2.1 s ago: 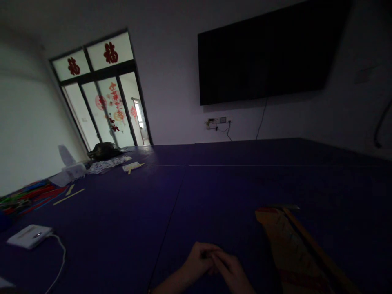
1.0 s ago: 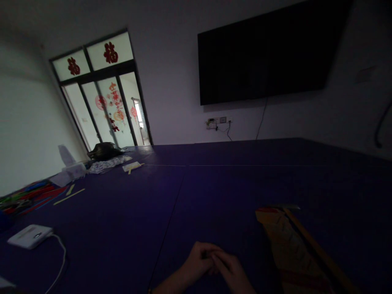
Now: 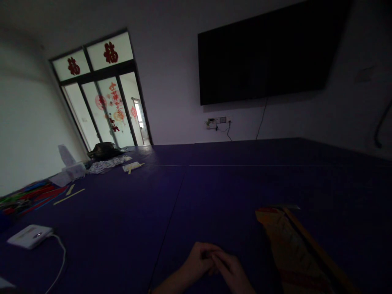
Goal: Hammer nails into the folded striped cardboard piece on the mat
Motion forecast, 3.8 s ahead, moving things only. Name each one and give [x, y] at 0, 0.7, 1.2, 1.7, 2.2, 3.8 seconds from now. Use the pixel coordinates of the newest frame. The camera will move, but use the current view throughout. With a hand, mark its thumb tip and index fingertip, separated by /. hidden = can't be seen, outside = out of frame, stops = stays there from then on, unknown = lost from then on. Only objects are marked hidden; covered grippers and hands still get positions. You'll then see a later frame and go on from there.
torn brown cardboard with red stripes: [295, 261] [295, 261] [295, 261] [295, 261] [295, 261] [254, 248]
bunch of small dark nails: [293, 241] [293, 241] [293, 241] [293, 241] [293, 241] [234, 232]
left hand: [218, 263]/[226, 260] [219, 263]/[226, 261] [218, 264]/[226, 261] [218, 265]/[226, 260] [222, 264]/[221, 240] [216, 253]/[218, 247]
right hand: [211, 255]/[208, 270] [212, 255]/[208, 271] [212, 255]/[207, 268] [211, 255]/[207, 268] [238, 248]/[235, 235] [245, 268]/[223, 248]

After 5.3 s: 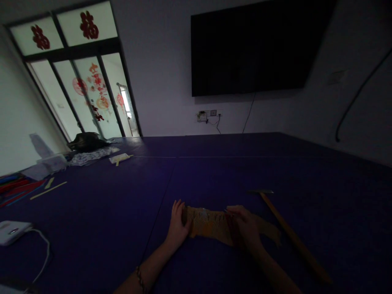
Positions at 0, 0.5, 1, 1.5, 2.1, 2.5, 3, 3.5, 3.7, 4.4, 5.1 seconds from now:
left hand: [189, 220]/[186, 205] [198, 216]/[200, 211] [195, 211]/[199, 211] [188, 206]/[190, 203] [188, 207]/[189, 206] [196, 217]/[197, 217] [201, 216]/[205, 216] [197, 212]/[199, 212] [191, 207]/[193, 208] [183, 206]/[183, 213] [184, 205]/[186, 211]

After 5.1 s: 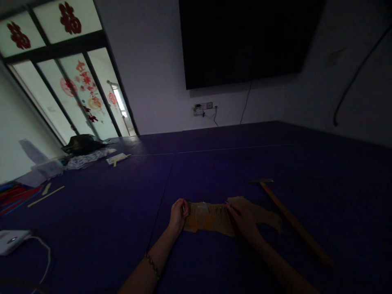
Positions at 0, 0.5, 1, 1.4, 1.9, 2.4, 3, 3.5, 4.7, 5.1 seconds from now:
left hand: [184, 200]/[186, 206] [185, 201]/[186, 206] [187, 201]/[188, 206] [194, 205]/[192, 209] [200, 210]/[197, 216] [200, 210]/[199, 218] [201, 198]/[204, 200] [212, 209]/[215, 210] [209, 205]/[212, 207] [209, 205]/[213, 208]
right hand: [228, 207]/[224, 207] [228, 206]/[223, 206] [226, 207]/[222, 208] [224, 211]/[220, 209] [225, 209]/[220, 207] [226, 206]/[221, 205] [226, 208]/[223, 208] [225, 209]/[222, 208] [224, 213]/[220, 211] [222, 217]/[218, 212]

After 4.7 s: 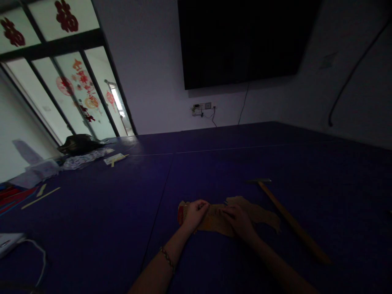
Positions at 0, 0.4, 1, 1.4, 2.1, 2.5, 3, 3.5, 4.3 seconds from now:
bunch of small dark nails: [217, 212] [217, 212] hidden hidden hidden hidden hidden [198, 207] [198, 208]
left hand: [208, 205]/[210, 207] [208, 205]/[212, 208] [213, 212]/[214, 211] [213, 211]/[214, 211] [213, 211]/[214, 211] [214, 213]/[216, 213] [209, 206]/[210, 208] [195, 198]/[196, 207] [196, 195]/[195, 205]
right hand: [222, 213]/[218, 212] [220, 217]/[217, 213] [223, 215]/[219, 216] [228, 220]/[220, 218] [224, 225]/[224, 228] [227, 220]/[220, 220] [229, 226]/[225, 228] [227, 221]/[227, 224] [220, 213]/[217, 212]

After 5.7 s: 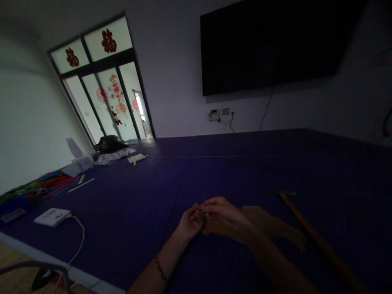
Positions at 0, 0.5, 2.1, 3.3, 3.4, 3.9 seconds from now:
bunch of small dark nails: [200, 215] [196, 221] hidden [186, 212] [186, 212] [190, 214]
left hand: [198, 210]/[195, 211] [200, 217]/[202, 211] unknown
right hand: [203, 209]/[203, 211] [196, 218]/[199, 218] [190, 221]/[183, 216] [196, 210]/[192, 212] [196, 209]/[192, 211] [192, 209]/[191, 212]

